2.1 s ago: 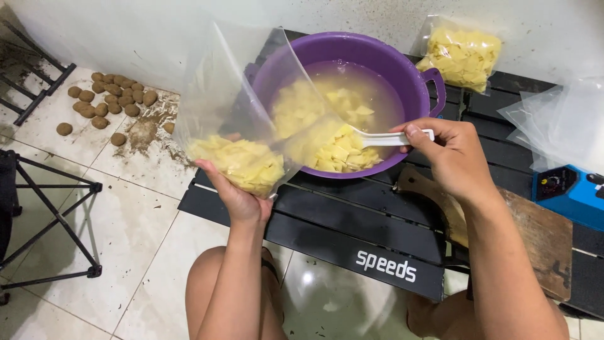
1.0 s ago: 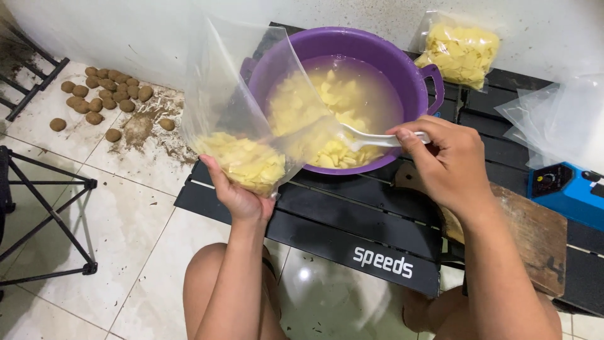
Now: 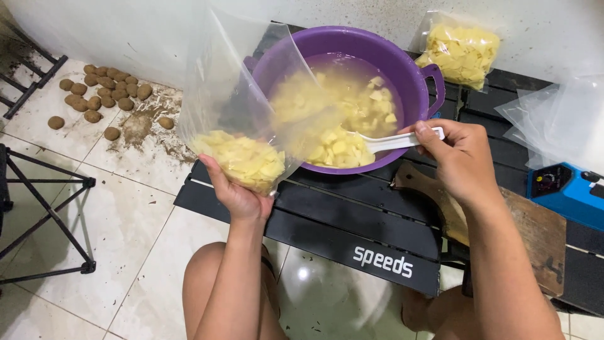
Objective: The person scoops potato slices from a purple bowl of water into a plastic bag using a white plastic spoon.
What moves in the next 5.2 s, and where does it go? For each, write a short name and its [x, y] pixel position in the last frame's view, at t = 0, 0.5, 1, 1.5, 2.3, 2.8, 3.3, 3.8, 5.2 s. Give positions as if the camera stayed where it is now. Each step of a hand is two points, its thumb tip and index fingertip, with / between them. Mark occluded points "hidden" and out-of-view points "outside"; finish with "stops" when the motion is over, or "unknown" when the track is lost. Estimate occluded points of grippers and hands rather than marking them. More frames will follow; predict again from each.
white plastic spoon: [389, 143] [408, 126] [410, 125] [399, 121] [385, 137] [387, 137] [387, 134] [379, 146] [442, 141]
open clear plastic bag partly filled with potato slices: [245, 115] [243, 115] [244, 115] [243, 116] [243, 116] [245, 116] [243, 117] [243, 116] [314, 156]
left hand: [202, 161]/[219, 127] [203, 159]/[224, 129] [203, 159]/[228, 132] [205, 158]/[226, 130] [205, 157]/[231, 133] [206, 157]/[231, 132] [206, 158]/[233, 134] [207, 158]/[232, 136] [249, 191]/[271, 163]
right hand: [419, 128]/[405, 132] [445, 113]/[431, 115] [456, 105]/[439, 111] [438, 113]/[426, 116] [420, 123]/[406, 128] [434, 113]/[417, 121] [440, 111]/[423, 119] [429, 124]/[414, 133] [582, 113]/[536, 112]

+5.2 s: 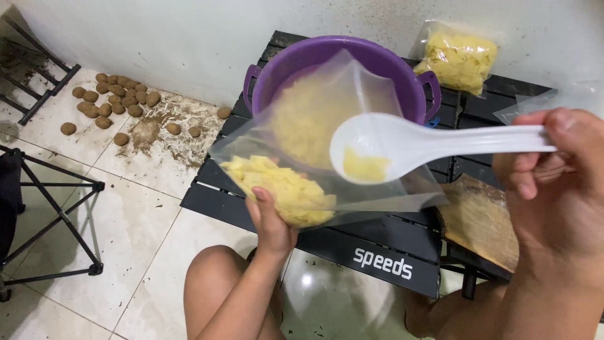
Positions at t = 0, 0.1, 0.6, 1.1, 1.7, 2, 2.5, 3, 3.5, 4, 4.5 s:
white plastic spoon: [439, 144] [429, 152] [431, 175] [437, 187] [450, 186] [443, 183] [440, 177] [433, 171] [440, 186] [564, 85] [386, 130]
open clear plastic bag partly filled with potato slices: [316, 159] [328, 160] [384, 175] [384, 172] [381, 168] [379, 166] [381, 168] [376, 161] [378, 166] [315, 154] [284, 136]
left hand: [253, 192]/[274, 165] [265, 195]/[283, 171] [351, 237]/[325, 186] [357, 233]/[335, 202] [363, 234]/[321, 174] [360, 230]/[329, 179] [364, 229]/[326, 174] [362, 224]/[323, 175] [359, 227]/[319, 172] [300, 201]/[263, 163] [231, 174]/[245, 148]
right hand: [568, 117]/[526, 116] [535, 128]/[501, 121] [509, 163]/[486, 156] [507, 186]/[486, 177] [535, 173]/[512, 174] [527, 169]/[505, 169] [499, 180]/[483, 174] [502, 168]/[487, 164] [512, 164]/[487, 169] outside [401, 131]/[399, 138]

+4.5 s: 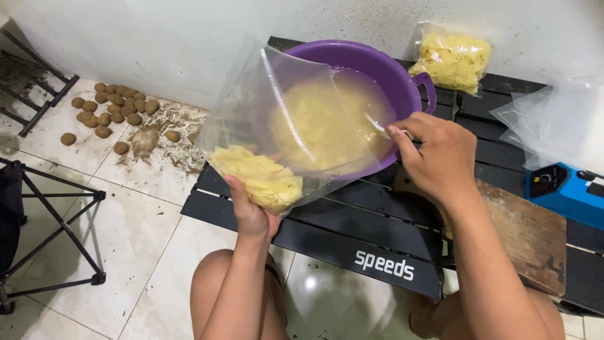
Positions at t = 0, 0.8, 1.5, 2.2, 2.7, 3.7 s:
white plastic spoon: [379, 127] [394, 131] [401, 137] [416, 143] [419, 132] [404, 119]
open clear plastic bag partly filled with potato slices: [278, 137] [198, 107] [213, 121] [219, 165] [245, 124] [264, 127]
left hand: [226, 176]/[241, 150] [164, 163]/[211, 125] [201, 154]/[234, 131] [197, 172]/[220, 144] [201, 168]/[223, 133] [228, 176]/[240, 151]
right hand: [394, 128]/[392, 135] [419, 117]/[453, 82] [430, 129]/[434, 119] [453, 133]/[457, 127] [468, 118]/[486, 106] [431, 119]/[433, 114]

